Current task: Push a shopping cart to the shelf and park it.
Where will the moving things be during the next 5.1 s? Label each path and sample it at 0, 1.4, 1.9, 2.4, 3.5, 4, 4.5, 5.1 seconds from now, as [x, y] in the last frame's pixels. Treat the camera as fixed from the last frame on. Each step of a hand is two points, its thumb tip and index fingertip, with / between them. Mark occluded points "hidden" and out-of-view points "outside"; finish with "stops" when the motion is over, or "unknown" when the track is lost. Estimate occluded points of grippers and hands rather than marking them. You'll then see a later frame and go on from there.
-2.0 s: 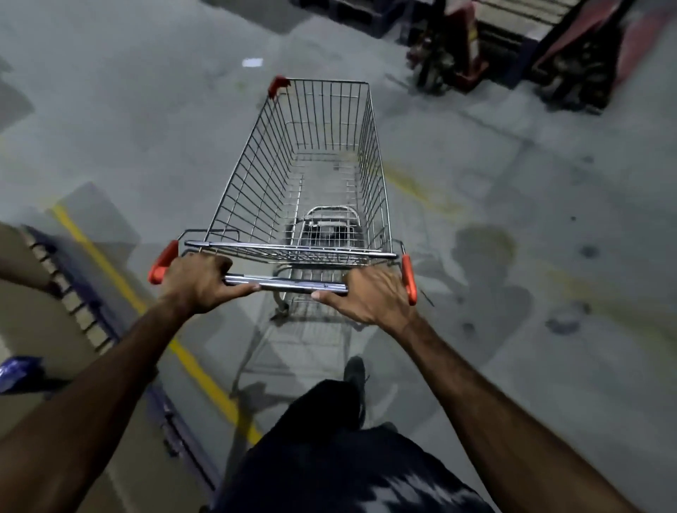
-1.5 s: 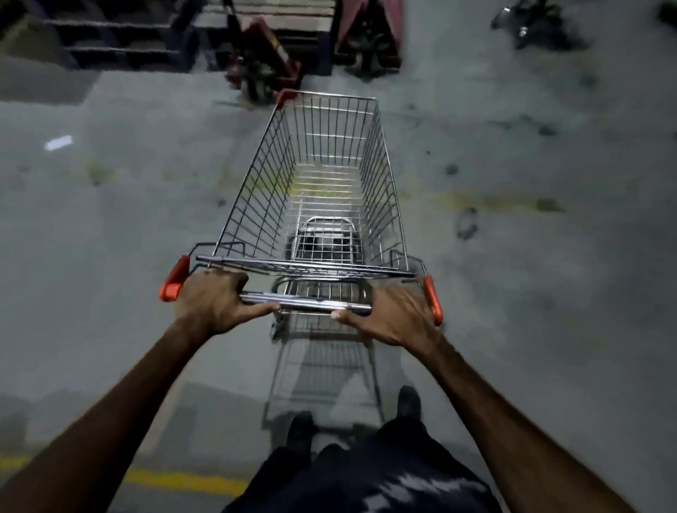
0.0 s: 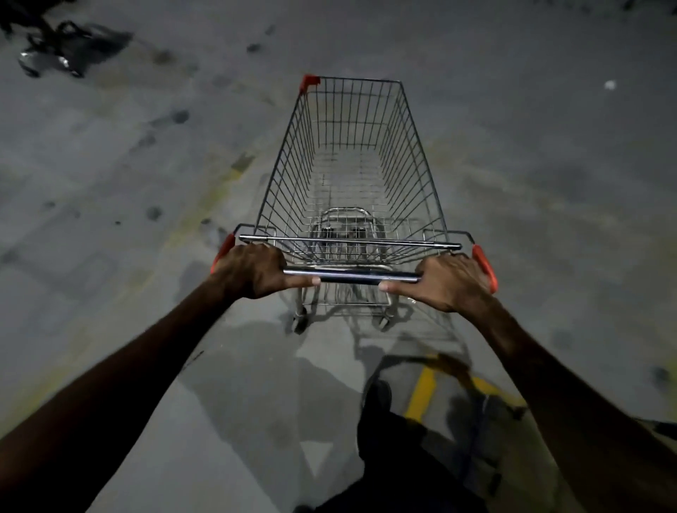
wire shopping cart with one red front corner: [349, 201] outside outside outside outside outside outside outside
left hand: [319, 278]/[267, 282] outside/[368, 5] outside outside outside outside outside outside
right hand: [380, 281]/[430, 294] outside/[453, 26] outside outside outside outside outside outside

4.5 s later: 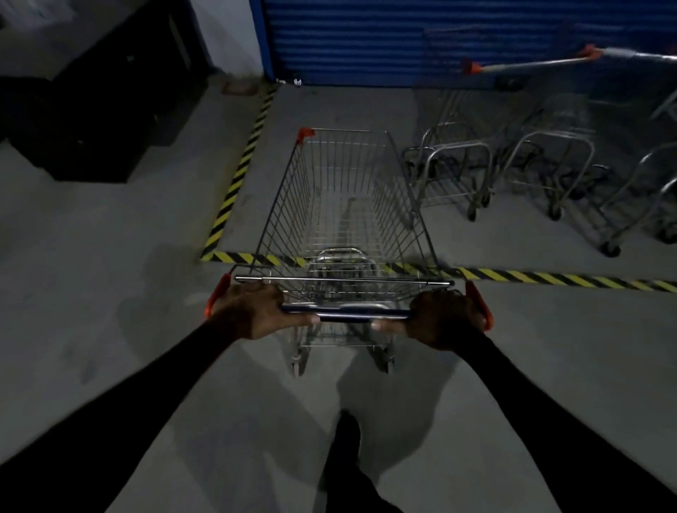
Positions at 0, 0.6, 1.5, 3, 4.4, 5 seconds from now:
wire shopping cart with one red front corner: [341, 233] [327, 96] [317, 26] [298, 31] [298, 31] [308, 15]
left hand: [323, 316]/[279, 318] [332, 149]/[301, 173] [314, 66]/[291, 86] [316, 52]/[323, 51] [326, 27]/[335, 26] [311, 34]/[314, 31]
right hand: [377, 324]/[429, 327] [364, 152]/[397, 168] [341, 70]/[366, 79] [337, 57]/[342, 58] [348, 20]/[352, 19] [340, 39]/[349, 42]

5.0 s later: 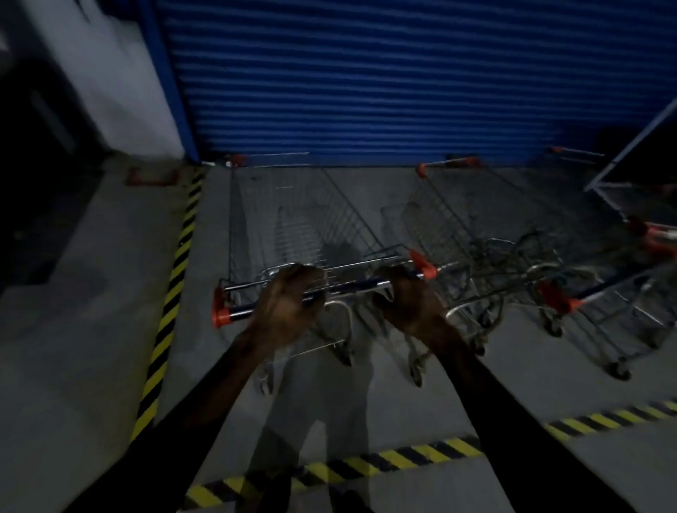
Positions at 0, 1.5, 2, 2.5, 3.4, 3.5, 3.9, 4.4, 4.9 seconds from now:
wire shopping cart with one red front corner: [307, 243] [264, 462] outside [239, 481] [227, 315] [227, 314] [231, 313] [216, 323] [216, 323]
left hand: [323, 292]/[324, 276] outside outside outside [131, 504]/[71, 504] [129, 507]/[71, 504] outside/[93, 478] outside outside
right hand: [375, 293]/[380, 278] outside outside outside [215, 480]/[283, 473] [218, 479]/[281, 465] outside/[268, 464] outside outside

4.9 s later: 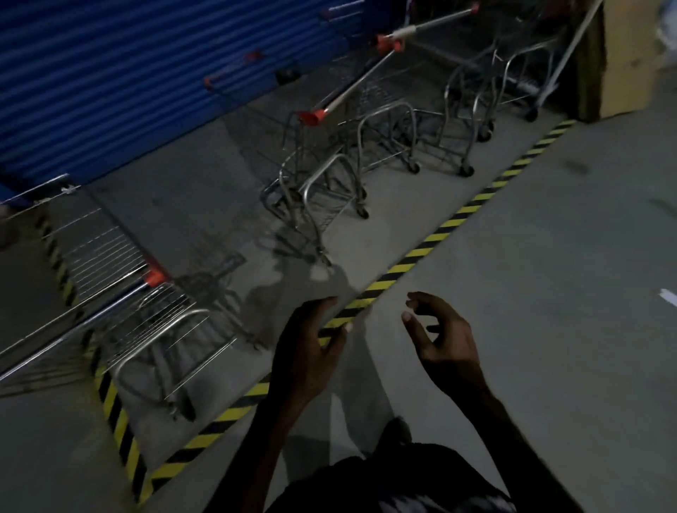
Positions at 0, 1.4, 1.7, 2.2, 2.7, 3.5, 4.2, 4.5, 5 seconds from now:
wire shopping cart with two red front corners: [296, 137] [304, 115] [300, 124] [297, 139] [305, 169] [341, 237] [365, 273] [323, 249] [262, 210]
left hand: [347, 323]/[335, 299] [353, 92]/[337, 94] [348, 91]/[331, 103] [322, 120]/[295, 145] [327, 174]/[288, 202] [453, 310]/[393, 343] [539, 391]/[480, 430] [444, 315]/[383, 349] [302, 236]/[269, 276]
right hand: [407, 312]/[409, 297] [371, 69]/[370, 66] [370, 77]/[377, 82] [359, 102]/[361, 107] [368, 160]/[381, 167] [498, 273]/[492, 261] [580, 330]/[559, 298] [477, 273]/[484, 253] [348, 205]/[369, 195]

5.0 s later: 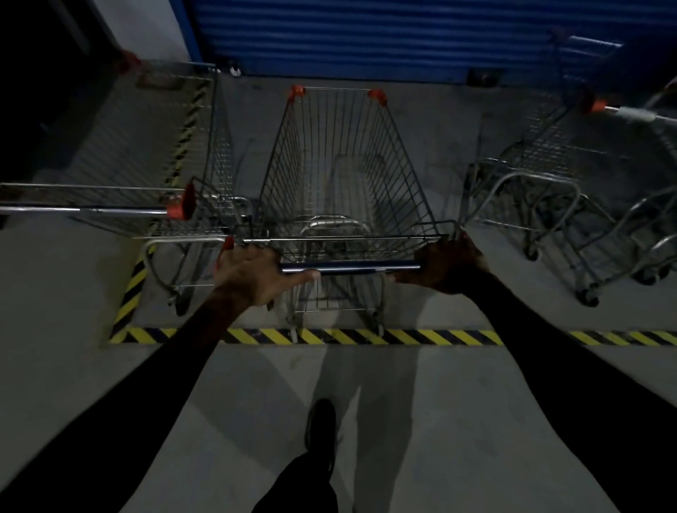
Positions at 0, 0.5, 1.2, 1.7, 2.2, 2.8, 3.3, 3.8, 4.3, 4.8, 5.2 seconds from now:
wire shopping cart with two red front corners: [338, 201] [314, 157] [311, 149] [319, 143] [279, 177] stops
wire shopping cart with white handle label: [577, 137] [577, 137] [577, 137] [577, 137] [577, 137] [577, 137] [577, 137] [583, 119] [574, 122] [564, 148] [550, 181]
left hand: [320, 275]/[266, 284] [286, 215]/[241, 223] [290, 211]/[252, 213] [321, 201]/[293, 188] [500, 222]/[479, 204] outside/[665, 225] outside outside/[664, 105] [659, 117]/[620, 121] [634, 157]/[599, 159] [630, 219]/[574, 219]
right hand: [391, 277]/[428, 278] [345, 221]/[380, 233] [352, 215]/[379, 228] [369, 194]/[381, 194] [548, 239]/[547, 234] outside outside outside outside outside outside

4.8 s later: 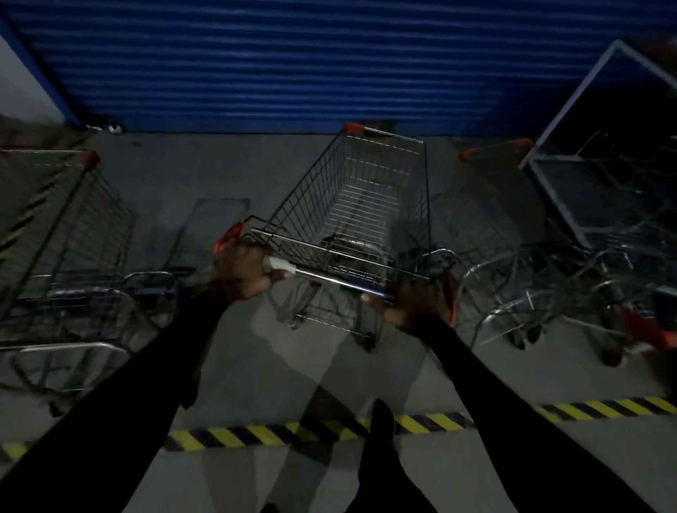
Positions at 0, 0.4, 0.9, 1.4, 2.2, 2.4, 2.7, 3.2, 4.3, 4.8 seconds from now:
wire shopping cart with white handle label: [354, 222] [318, 270] [270, 381] outside [179, 370] [169, 327] [157, 308] [115, 301] [47, 326] [81, 386]
left hand: [293, 272]/[279, 267] [225, 377]/[202, 362] outside outside outside [58, 488]/[30, 477] [58, 436]/[35, 426] [22, 420]/[32, 390] [58, 422]/[64, 385] [294, 506]/[298, 448]
right hand: [358, 288]/[378, 295] [307, 413]/[345, 409] outside outside outside [154, 488]/[242, 468] [140, 439]/[219, 427] [111, 417]/[191, 400] [147, 402]/[196, 365] outside

